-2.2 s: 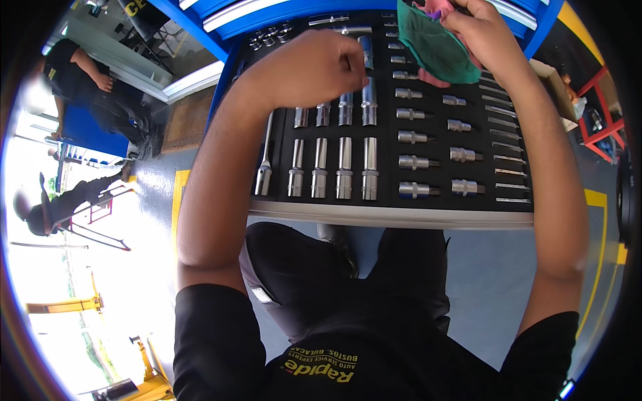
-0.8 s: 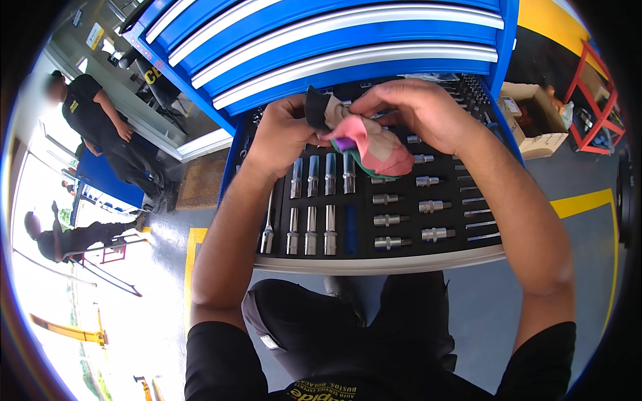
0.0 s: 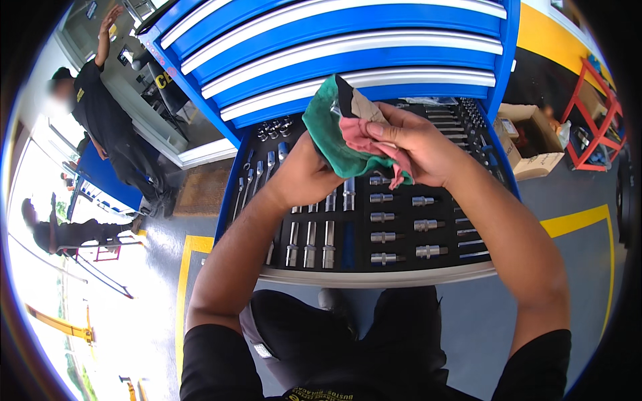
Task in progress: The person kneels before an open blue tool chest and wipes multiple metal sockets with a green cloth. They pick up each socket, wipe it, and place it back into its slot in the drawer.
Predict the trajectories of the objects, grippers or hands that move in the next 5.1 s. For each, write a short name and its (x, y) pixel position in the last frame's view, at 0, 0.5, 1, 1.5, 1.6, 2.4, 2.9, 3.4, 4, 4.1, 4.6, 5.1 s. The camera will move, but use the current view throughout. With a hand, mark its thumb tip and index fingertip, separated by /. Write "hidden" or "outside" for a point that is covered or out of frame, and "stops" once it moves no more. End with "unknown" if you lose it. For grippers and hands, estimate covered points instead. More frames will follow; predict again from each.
green and pink cloth: (351, 132) (349, 130) (354, 136) (365, 139) (366, 137) (372, 135) (372, 138) (357, 127) (368, 135) (364, 132) (370, 146) (374, 175)
long chrome deep socket: hidden hidden hidden hidden hidden (366, 128) (356, 132) (334, 130) (351, 129) (345, 130) (348, 129) (348, 138)
left hand: (357, 161)/(361, 131) (343, 136)/(338, 113) (335, 134)/(328, 125) (341, 148)/(334, 128) (339, 143)/(334, 126) (341, 142)/(331, 128) (342, 145)/(331, 128) (333, 138)/(325, 116) (346, 140)/(342, 118) (345, 140)/(341, 120) (336, 131)/(333, 131) (349, 142)/(342, 139)
right hand: (367, 118)/(349, 122) (360, 123)/(349, 122) (359, 130)/(347, 120) (368, 107)/(361, 130) (369, 107)/(359, 122) (379, 102)/(358, 112) (380, 106)/(357, 98) (366, 118)/(358, 115) (383, 101)/(359, 103) (382, 108)/(359, 112) (382, 103)/(363, 106) (366, 136)/(365, 138)

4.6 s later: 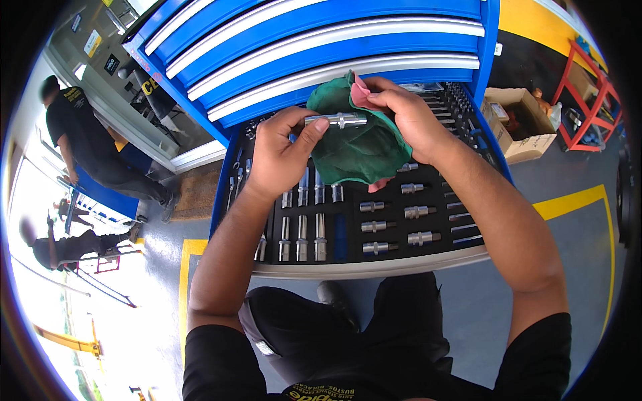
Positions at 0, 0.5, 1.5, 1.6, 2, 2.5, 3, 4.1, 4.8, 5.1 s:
green and pink cloth: (358, 135) (364, 164) (369, 169) (369, 166) (372, 162) (372, 163) (371, 161) (372, 159) (335, 132) (333, 133)
long chrome deep socket: (336, 120) (336, 129) (340, 133) (341, 132) (347, 129) (349, 131) (352, 132) (357, 136) (332, 110) (329, 114)
left hand: (324, 123)/(321, 123) (337, 133)/(330, 130) (343, 140)/(336, 131) (345, 140)/(336, 129) (339, 133)/(332, 130) (338, 134)/(333, 131) (338, 134)/(333, 129) (340, 147)/(335, 129) (316, 140)/(320, 117) (327, 126)/(323, 107)
right hand: (368, 92)/(350, 97) (353, 126)/(353, 128) (356, 123)/(363, 130) (355, 121)/(362, 129) (357, 112)/(364, 124) (356, 112)/(363, 126) (360, 115)/(362, 122) (366, 103)/(358, 108) (353, 110)/(338, 99) (341, 132)/(333, 124)

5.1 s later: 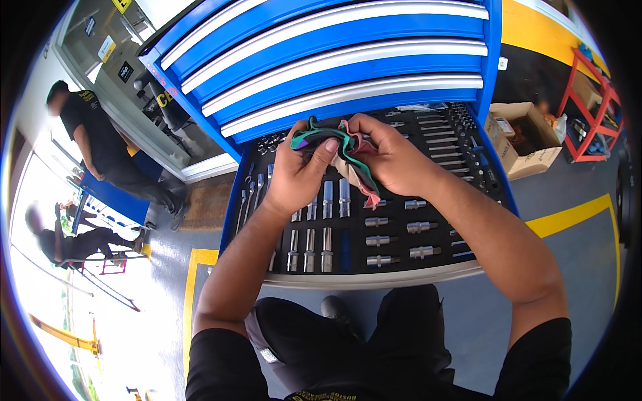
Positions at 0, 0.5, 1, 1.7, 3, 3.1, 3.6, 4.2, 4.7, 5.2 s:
green and pink cloth: (339, 152) (347, 167) (345, 155) (350, 154) (346, 170) (345, 167) (349, 158) (348, 140) (351, 157) (384, 143)
long chrome deep socket: (335, 134) (330, 141) (324, 148) hidden hidden hidden (330, 154) (337, 138) (330, 146) (337, 225)
left hand: (334, 145)/(329, 128) (328, 152)/(325, 130) (338, 150)/(331, 135) (333, 156)/(330, 139) (335, 167)/(336, 146) (332, 166)/(334, 147) (332, 166)/(333, 142) (325, 150)/(303, 121) (330, 152)/(328, 136) (331, 210)/(338, 201)
right hand: (346, 152)/(339, 144) (353, 136)/(336, 148) (353, 126)/(341, 149) (357, 132)/(345, 137) (347, 152)/(341, 151) (346, 155)/(342, 153) (352, 142)/(344, 141) (362, 117)/(346, 120) (351, 135)/(345, 137) (380, 120)/(381, 120)

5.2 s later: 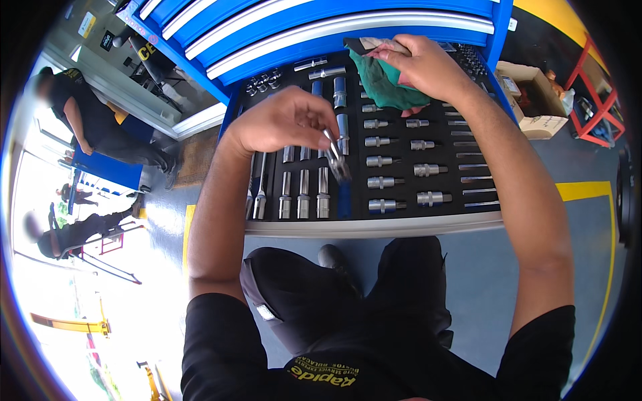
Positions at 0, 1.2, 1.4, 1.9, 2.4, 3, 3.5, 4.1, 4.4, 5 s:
green and pink cloth: (386, 78) (386, 92) (387, 91) (377, 89) (339, 169) (371, 151) (427, 107) (417, 112) stops
long chrome deep socket: (336, 157) (341, 191) (343, 191) (344, 200) stops
left hand: (329, 144)/(336, 136) (341, 172)/(346, 162) (340, 169)/(341, 163) (326, 120)/(323, 115) (327, 101)/(324, 97) (335, 128)/(331, 119) (357, 84)/(347, 78) (358, 57)/(345, 61) (359, 54)/(352, 57) (359, 52)/(354, 58)
right hand: (383, 52)/(383, 55) (380, 69)/(385, 67) (381, 70)/(387, 66) (376, 73)/(380, 74) (356, 189)/(346, 179) (379, 149)/(375, 146) (423, 99)/(431, 108) (416, 106)/(415, 108) (405, 106)/(410, 117) (399, 104)/(410, 108)

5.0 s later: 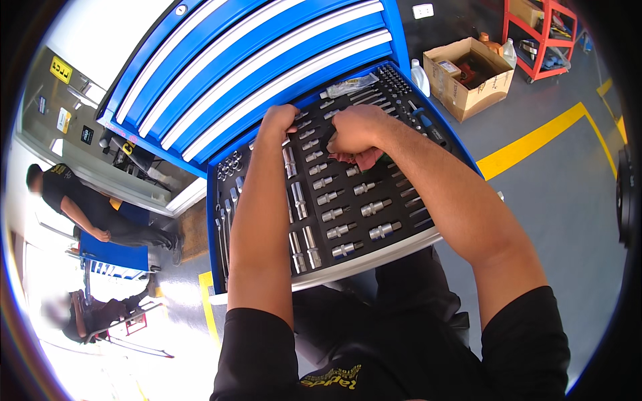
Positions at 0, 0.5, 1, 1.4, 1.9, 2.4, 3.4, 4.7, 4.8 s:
green and pink cloth: (355, 153) (358, 155) (361, 154) (325, 107) (307, 136) (303, 141) (297, 143) (292, 147) (301, 141)
small chrome bit socket: (300, 114) (305, 114) (298, 101) (280, 120) (267, 143) (261, 151) (252, 138) (248, 147) (263, 150)
left hand: (299, 108)/(297, 115) (304, 108)/(299, 115) (299, 101)/(287, 106) (275, 127)/(272, 115) (289, 147)/(276, 131) (292, 153)/(280, 135) (279, 144)/(266, 132) (279, 150)/(266, 134) (288, 151)/(278, 137)
right hand: (338, 151)/(350, 149) (334, 152)/(349, 142) (332, 148)/(347, 142) (329, 83)/(319, 90) (292, 107)/(295, 116) (286, 105)/(277, 116) (290, 106)/(278, 116) (282, 132)/(279, 126) (285, 124)/(287, 121)

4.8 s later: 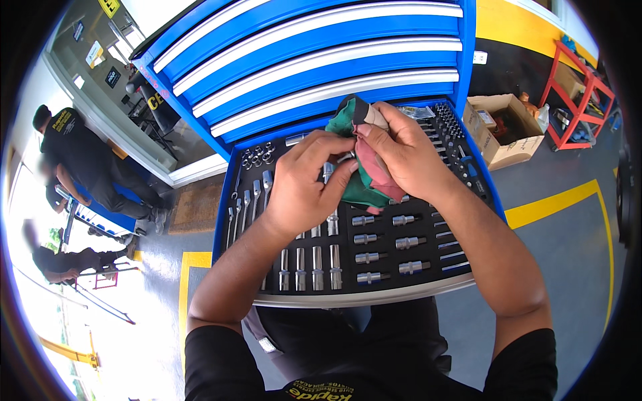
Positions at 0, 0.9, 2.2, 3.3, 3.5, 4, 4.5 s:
green and pink cloth: (364, 155) (360, 162) (354, 167) (366, 167) (362, 159) (356, 156) (359, 163)
small chrome bit socket: (347, 155) (343, 143) hidden hidden hidden hidden (340, 143)
left hand: (347, 161)/(344, 143) (344, 154)/(336, 135) (329, 156)/(321, 139) (343, 157)/(333, 143) (345, 153)/(331, 137) (308, 147)/(300, 123) (335, 156)/(338, 137)
right hand: (356, 133)/(353, 129) (353, 139)/(350, 132) (347, 150)/(341, 133) (368, 138)/(362, 119) (371, 146)/(366, 128) (356, 145)/(350, 126) (359, 137)/(345, 129)

